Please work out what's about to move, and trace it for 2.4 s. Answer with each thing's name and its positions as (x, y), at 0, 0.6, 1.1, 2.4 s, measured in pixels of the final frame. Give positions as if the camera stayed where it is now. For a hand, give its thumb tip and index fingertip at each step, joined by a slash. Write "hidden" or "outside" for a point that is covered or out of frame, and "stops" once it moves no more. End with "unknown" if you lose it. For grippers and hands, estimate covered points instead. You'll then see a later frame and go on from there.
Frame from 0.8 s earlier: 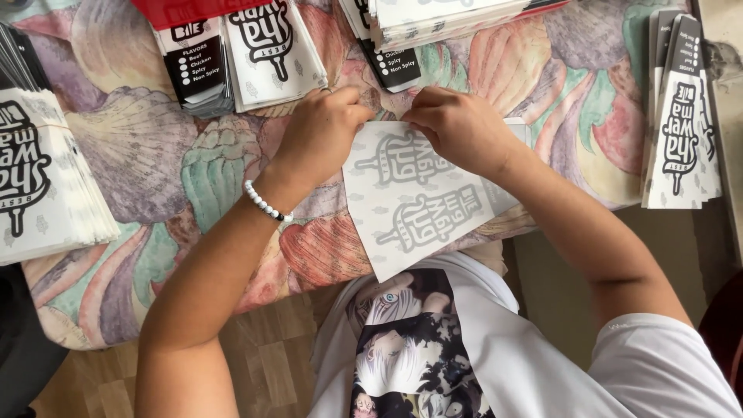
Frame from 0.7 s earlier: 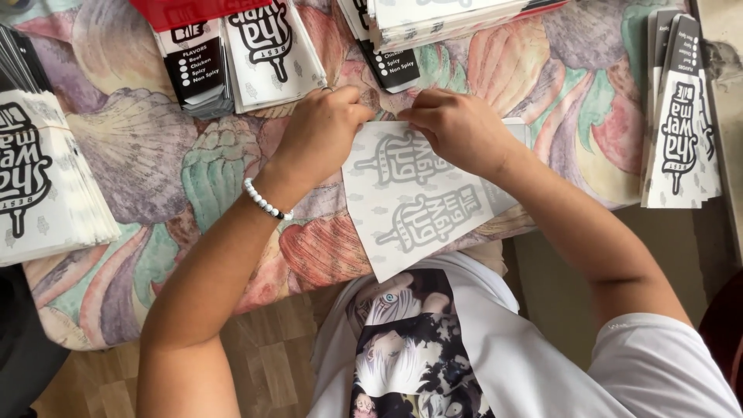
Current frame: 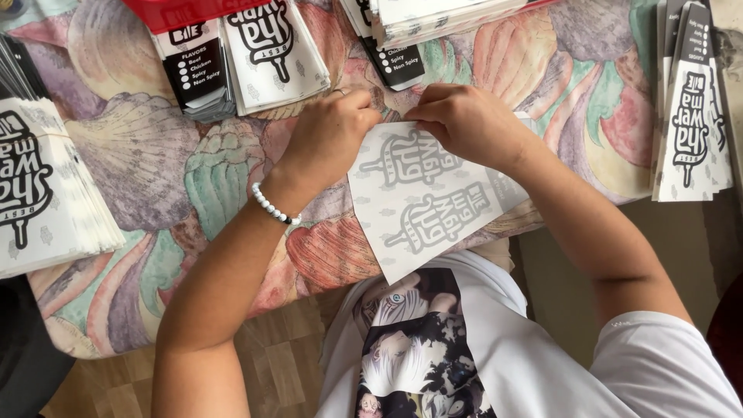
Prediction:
left hand: (367, 124)/(368, 131) (362, 134)/(371, 139) (356, 142)/(362, 115) (359, 136)/(365, 126)
right hand: (417, 125)/(409, 118) (419, 133)/(418, 134) (417, 132)/(410, 132) (388, 132)/(380, 126)

